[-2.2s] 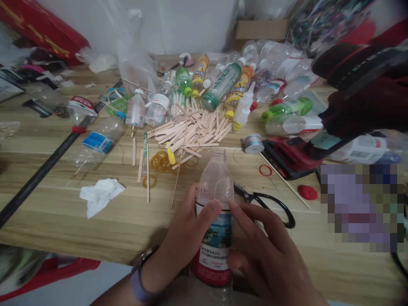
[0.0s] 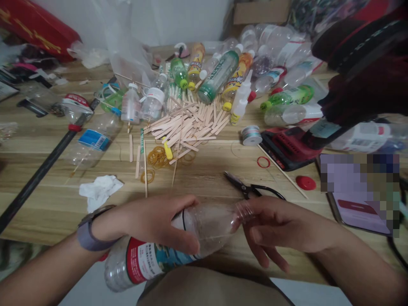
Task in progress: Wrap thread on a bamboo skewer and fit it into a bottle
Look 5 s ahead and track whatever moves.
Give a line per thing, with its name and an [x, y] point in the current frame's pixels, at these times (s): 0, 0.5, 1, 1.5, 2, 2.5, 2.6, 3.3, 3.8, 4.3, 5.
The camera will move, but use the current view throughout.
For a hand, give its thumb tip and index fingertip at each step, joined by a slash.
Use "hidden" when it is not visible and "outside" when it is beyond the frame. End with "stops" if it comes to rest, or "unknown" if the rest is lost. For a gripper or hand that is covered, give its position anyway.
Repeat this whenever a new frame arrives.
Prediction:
large clear bottle with red label: [175, 241] [176, 241] [175, 247] [208, 216] [255, 235] [265, 264] [265, 264] [264, 202] [261, 202] [240, 191] [250, 189]
thin pale thread: [220, 235] [221, 231] [239, 226] [248, 147] [204, 143] [189, 167] [196, 177] [186, 176] [177, 169] [168, 155] [172, 165]
left hand: [204, 248]/[197, 223] [203, 241]/[203, 220] [199, 249]/[202, 226] [217, 204]/[202, 165] [257, 224]/[218, 180] [199, 170]/[200, 169] [199, 170]/[201, 177] [168, 172]/[170, 184] [157, 158]/[159, 169] [152, 143]/[155, 156] [156, 155]/[160, 165]
right hand: [247, 234]/[231, 235] [233, 227]/[235, 231] [239, 219]/[243, 222] [253, 138]/[258, 144] [200, 135]/[207, 139] [190, 162]/[191, 162] [203, 165]/[196, 160] [265, 212]/[262, 175] [262, 208]/[256, 179] [242, 207]/[240, 177] [256, 195]/[253, 176]

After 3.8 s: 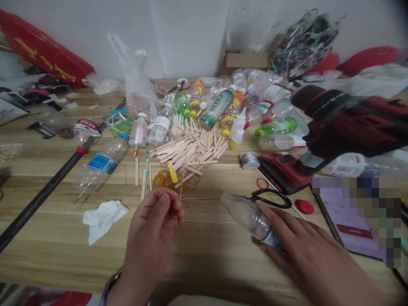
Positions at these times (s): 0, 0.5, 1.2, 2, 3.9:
large clear bottle with red label: [268, 231] [249, 224] [256, 223] [307, 216] [307, 216]
black scissors: [266, 197] [266, 197] [266, 197] [237, 185] [237, 170]
thin pale thread: [191, 200] [183, 187] [187, 196] [196, 203] [214, 212]
left hand: [173, 191]/[173, 200] [169, 177]/[171, 188] [174, 187]/[175, 196] [184, 193]/[185, 203] [202, 202]/[202, 218]
right hand: [268, 235]/[259, 205] [249, 235]/[245, 204] [261, 222]/[256, 202] [244, 192]/[248, 190] [228, 218]/[213, 215]

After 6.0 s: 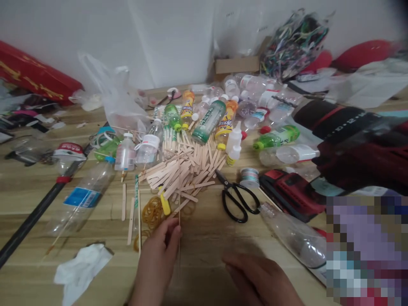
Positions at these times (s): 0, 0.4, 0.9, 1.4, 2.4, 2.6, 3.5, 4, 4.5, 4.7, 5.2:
long thin bamboo skewer: [179, 223] [189, 229] [230, 273] [277, 305] [242, 305] [248, 303] outside [252, 292] [249, 305] stops
thin pale thread: hidden hidden [231, 244] [235, 265] [232, 266] [234, 266] [234, 276] [229, 264] [230, 276] [231, 274] [229, 270]
left hand: [177, 226]/[180, 222] [195, 225]/[191, 225] [235, 261]/[229, 260] [223, 254]/[222, 250] [224, 253]/[223, 268] [226, 251]/[221, 272] [222, 279]/[219, 292] [216, 273]/[211, 293] [216, 274]/[214, 303] [212, 264]/[221, 280] [218, 272]/[224, 273]
right hand: [233, 268]/[220, 264] [236, 250]/[229, 255] [226, 218]/[221, 225] [226, 231]/[227, 238] [237, 261]/[241, 277] [240, 272]/[251, 280] [242, 294]/outside [240, 267]/[239, 271] [233, 285]/[237, 296] [235, 283]/[238, 294] [237, 277]/[232, 281]

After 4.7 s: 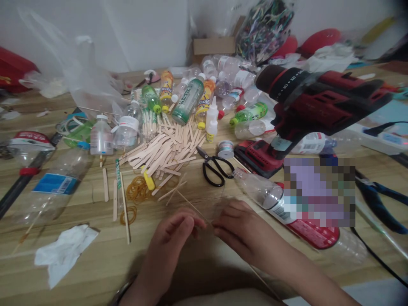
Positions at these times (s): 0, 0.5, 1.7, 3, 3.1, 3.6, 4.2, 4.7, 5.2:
long thin bamboo skewer: [223, 238] [224, 237] [228, 237] [232, 242] [232, 242] [230, 245] [230, 245] [227, 251] [226, 252]
thin pale thread: [209, 223] [208, 220] [219, 219] [224, 223] [223, 229] [224, 226] [225, 238] [225, 227] [228, 229]
left hand: [192, 215]/[201, 227] [198, 221]/[203, 223] [207, 234]/[210, 226] [215, 234]/[215, 237] [216, 238]/[216, 243] [221, 240]/[223, 243] [225, 240]/[225, 244] [226, 239]/[212, 241] [228, 241]/[223, 238]
right hand: [213, 229]/[216, 238] [215, 225]/[212, 230] [238, 219]/[228, 211] [244, 221]/[232, 223] [245, 225]/[235, 230] [237, 224]/[228, 225] [233, 240]/[225, 241] [236, 225]/[234, 233] [236, 214]/[234, 222]

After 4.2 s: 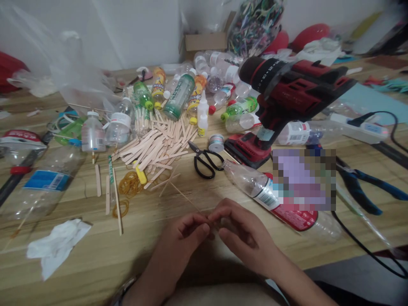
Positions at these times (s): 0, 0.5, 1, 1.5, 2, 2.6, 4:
long thin bamboo skewer: [215, 229] [214, 234] [213, 236] [214, 234] [214, 235] [213, 236] [223, 213]
thin pale thread: [212, 224] [212, 213] [214, 215] [216, 215] [212, 209] [211, 204] hidden
left hand: [211, 225]/[212, 230] [211, 224]/[199, 227] [213, 226]/[211, 225] [217, 227]/[214, 230] [216, 227]/[216, 229] [214, 223]/[212, 229] [195, 203]/[194, 215]
right hand: [218, 225]/[210, 225] [222, 211]/[220, 219] [222, 201]/[220, 208] [216, 194]/[215, 203] [211, 190]/[206, 192] [223, 192]/[216, 195] [210, 199]/[216, 214]

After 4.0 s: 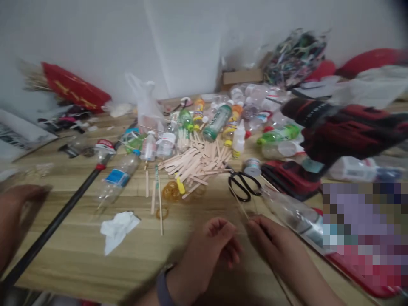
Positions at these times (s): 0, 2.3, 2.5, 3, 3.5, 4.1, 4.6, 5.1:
long thin bamboo skewer: [261, 242] [261, 254] stops
small white-capped bottle with protruding stick: [149, 147] [206, 196] [215, 197] [199, 191] [208, 196] [207, 195] [186, 184] [214, 199]
white plastic pull ring: hidden [326, 213] [251, 201] [355, 222] [322, 215] [276, 209] [313, 203] [245, 207]
left hand: [235, 221]/[231, 234] [214, 196]/[208, 186] [227, 203]/[219, 188] [210, 193]/[206, 182] [219, 198]/[210, 187] [214, 195]/[207, 187] [190, 178]/[189, 177] [225, 205]/[214, 191]
right hand: [247, 222]/[253, 240] [355, 213]/[331, 236] [264, 200]/[255, 228] [386, 225]/[374, 255] [342, 217]/[328, 248] [291, 197]/[285, 225] [336, 197]/[310, 216] [251, 208]/[247, 213]

